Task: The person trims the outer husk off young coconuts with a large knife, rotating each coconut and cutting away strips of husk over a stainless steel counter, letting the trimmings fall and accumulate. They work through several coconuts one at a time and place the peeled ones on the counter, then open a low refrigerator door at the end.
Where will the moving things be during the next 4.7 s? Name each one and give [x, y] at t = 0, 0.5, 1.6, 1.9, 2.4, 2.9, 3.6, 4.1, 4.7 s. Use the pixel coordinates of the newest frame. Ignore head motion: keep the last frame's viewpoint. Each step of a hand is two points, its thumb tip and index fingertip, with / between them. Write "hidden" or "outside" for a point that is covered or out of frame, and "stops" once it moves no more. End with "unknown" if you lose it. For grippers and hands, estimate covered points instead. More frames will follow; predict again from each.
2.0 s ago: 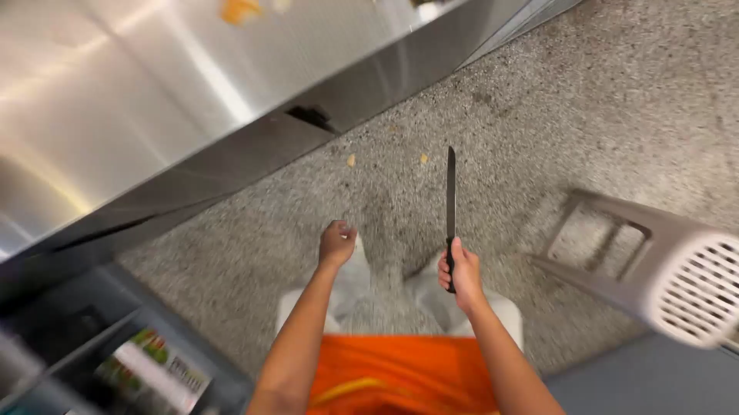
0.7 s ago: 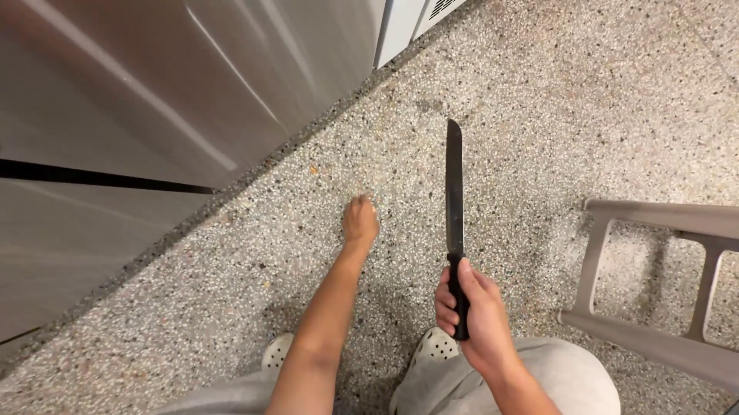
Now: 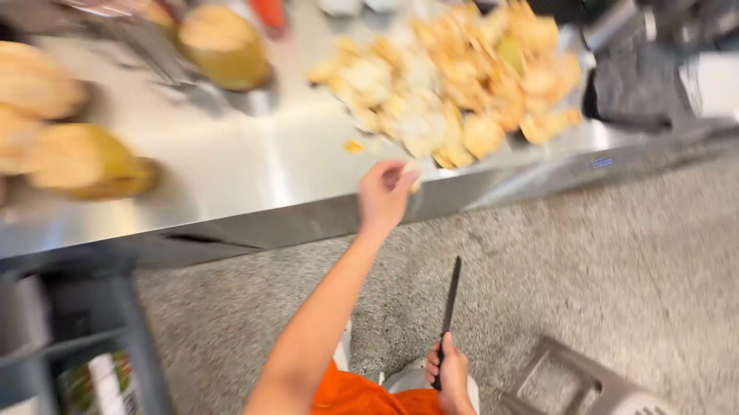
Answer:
long black-handled knife: [448, 317] [361, 246] [86, 127] [41, 132] [26, 141] [24, 177] outside [21, 169] [48, 163]
pale peeled coconut: [6, 138] [6, 138] [14, 146] [26, 159] [47, 185] [11, 177] [26, 179] stops
left hand: [416, 174]/[406, 167] [257, 356]/[252, 353] outside outside outside outside [3, 191]/outside [3, 185]/outside [2, 182]/outside
right hand: [449, 334]/[437, 348] [366, 281]/[359, 308] [93, 163]/[103, 193] [35, 171]/[41, 200] [22, 181]/[32, 201] [12, 194]/[38, 211] [15, 194]/[42, 197] [36, 200]/[60, 197] [57, 193]/[80, 195]

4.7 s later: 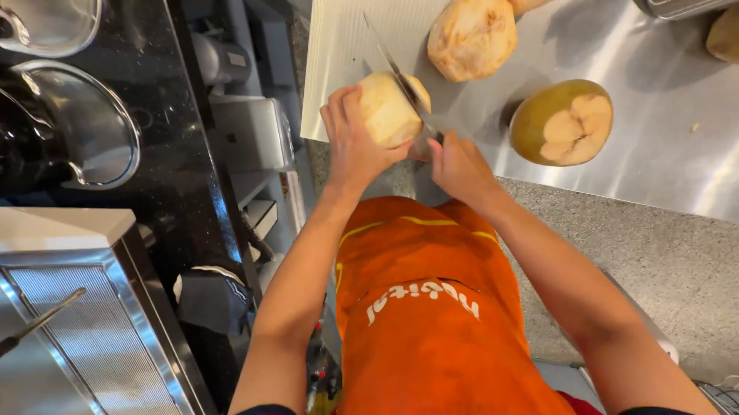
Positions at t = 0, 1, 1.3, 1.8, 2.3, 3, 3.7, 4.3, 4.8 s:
long black-handled knife: [409, 92] [402, 105] [381, 100] [384, 94] [369, 81] [376, 83] [391, 82] [369, 88] [396, 96]
pale peeled coconut: [390, 110] [370, 111] [380, 102] [377, 102] [379, 99] [381, 99] [380, 89] [366, 100] [389, 107]
left hand: [412, 138]/[365, 87] [387, 153]/[341, 80] [396, 137]/[345, 73] [397, 136]/[340, 77] [399, 130]/[345, 76] [402, 127]/[344, 76] [405, 117]/[346, 72] [387, 137]/[342, 77] [416, 132]/[360, 89]
right hand: [434, 146]/[446, 149] [429, 168]/[432, 163] [416, 159]/[430, 160] [421, 156]/[435, 155] [412, 141]/[428, 143] [412, 140]/[431, 140] [425, 140]/[447, 142] [409, 146]/[430, 148] [434, 145]/[462, 148]

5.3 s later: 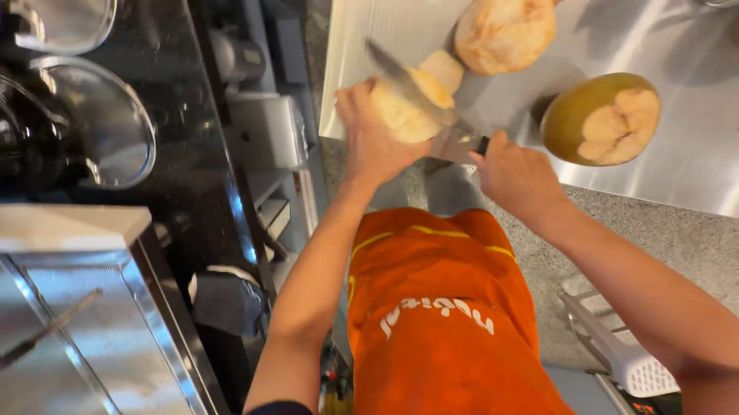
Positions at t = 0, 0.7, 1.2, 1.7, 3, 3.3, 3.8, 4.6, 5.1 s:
long black-handled knife: [433, 106] [430, 98] [429, 86] [411, 92] [452, 79] [433, 86] [401, 78] [456, 73] [441, 81]
pale peeled coconut: [410, 106] [393, 106] [398, 104] [396, 99] [394, 107] [397, 95] [399, 93] [390, 102] [392, 59]
left hand: [428, 123]/[370, 72] [416, 143]/[353, 84] [416, 144]/[371, 61] [425, 131]/[363, 70] [420, 140]/[362, 78] [414, 131]/[362, 62] [422, 132]/[365, 64] [416, 137]/[359, 71] [405, 114]/[361, 33]
right hand: [466, 151]/[492, 147] [465, 156]/[472, 155] [456, 153]/[464, 154] [438, 157]/[454, 163] [468, 139]/[477, 147] [458, 153]/[464, 155] [432, 133]/[450, 139] [476, 130]/[485, 140] [464, 146]/[469, 153]

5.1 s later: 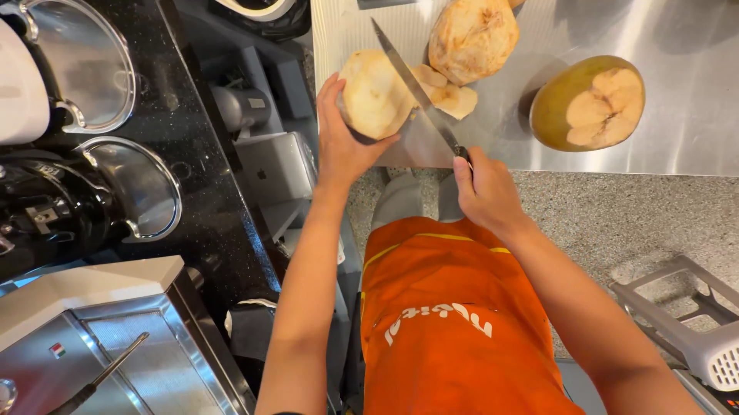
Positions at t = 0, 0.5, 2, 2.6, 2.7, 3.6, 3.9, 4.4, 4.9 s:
long black-handled knife: [425, 104] [405, 100] [403, 110] [379, 102] [384, 99] [386, 102] [394, 80] [431, 90] [387, 100]
pale peeled coconut: [375, 95] [383, 112] [369, 128] [380, 112] [377, 106] [377, 109] [373, 102] [374, 126] [382, 131]
left hand: [397, 139]/[343, 78] [407, 153]/[351, 88] [387, 161]/[340, 95] [409, 148]/[349, 85] [407, 141]/[347, 82] [403, 139]/[341, 90] [405, 134]/[340, 87] [398, 156]/[343, 104] [406, 161]/[353, 109]
right hand: [457, 159]/[465, 165] [440, 155]/[452, 158] [445, 162]/[457, 164] [417, 155]/[434, 161] [418, 155]/[437, 160] [422, 153]/[444, 155] [433, 139]/[452, 135] [458, 141]/[470, 150] [430, 149]/[445, 153]

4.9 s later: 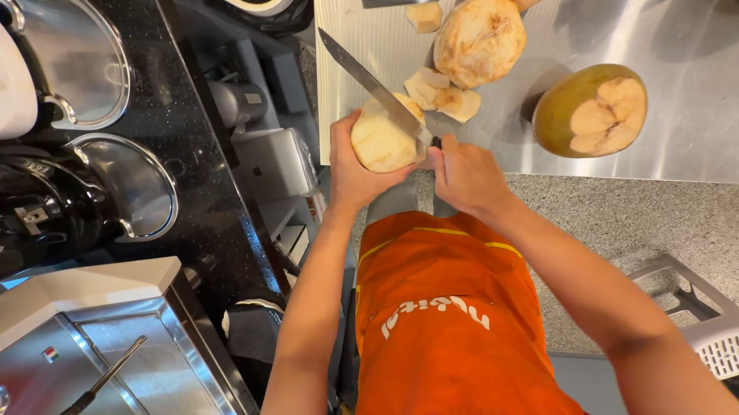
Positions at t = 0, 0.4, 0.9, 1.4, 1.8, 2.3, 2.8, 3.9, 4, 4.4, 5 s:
long black-handled knife: [390, 101] [389, 109] [420, 99] [387, 110] [405, 98] [431, 108] [387, 102] [369, 123] [366, 118] [354, 103] [412, 97]
pale peeled coconut: [386, 134] [385, 130] [384, 133] [381, 134] [393, 147] [366, 151] [347, 153] [358, 125] [362, 126] [362, 124] [368, 134]
left hand: [409, 164]/[356, 110] [411, 162]/[357, 110] [408, 163]/[349, 115] [410, 163]/[353, 117] [424, 172]/[363, 137] [393, 182]/[331, 140] [357, 190]/[308, 130] [381, 163]/[332, 104] [383, 162]/[337, 106] [383, 156]/[332, 100] [390, 170]/[340, 111]
right hand: [432, 152]/[448, 156] [430, 150]/[446, 153] [452, 149]/[462, 156] [430, 153]/[444, 157] [437, 140]/[449, 148] [460, 156]/[463, 168] [410, 138]/[408, 147] [416, 157]/[433, 157] [412, 151]/[433, 154] [406, 132]/[426, 126] [448, 140]/[466, 145]

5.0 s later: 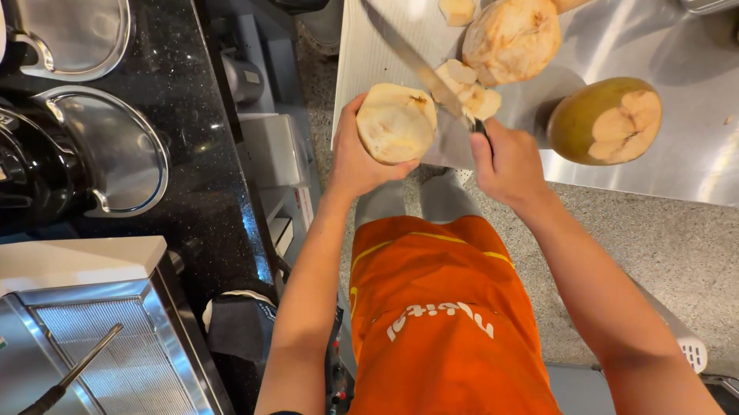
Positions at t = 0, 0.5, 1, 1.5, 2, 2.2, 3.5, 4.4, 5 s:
long black-handled knife: [442, 90] [406, 121] [374, 90] [503, 48] [480, 65] [519, 58] [449, 77] [401, 88] [434, 83]
pale peeled coconut: [396, 122] [396, 120] [391, 117] [419, 135] [426, 150] [416, 147] [381, 96] [414, 123] [404, 123]
left hand: [414, 161]/[369, 95] [404, 163]/[380, 91] [405, 155]/[376, 94] [426, 176]/[396, 103] [436, 189]/[406, 114] [425, 187]/[393, 113] [402, 135]/[354, 64] [438, 146]/[386, 92] [427, 146]/[379, 94]
right hand: [475, 137]/[489, 144] [456, 157]/[473, 156] [424, 120]/[449, 116] [488, 92]/[500, 97] [451, 117]/[456, 122] [490, 95]/[490, 110] [474, 143]/[471, 154] [451, 126]/[475, 127] [478, 136]/[492, 143]

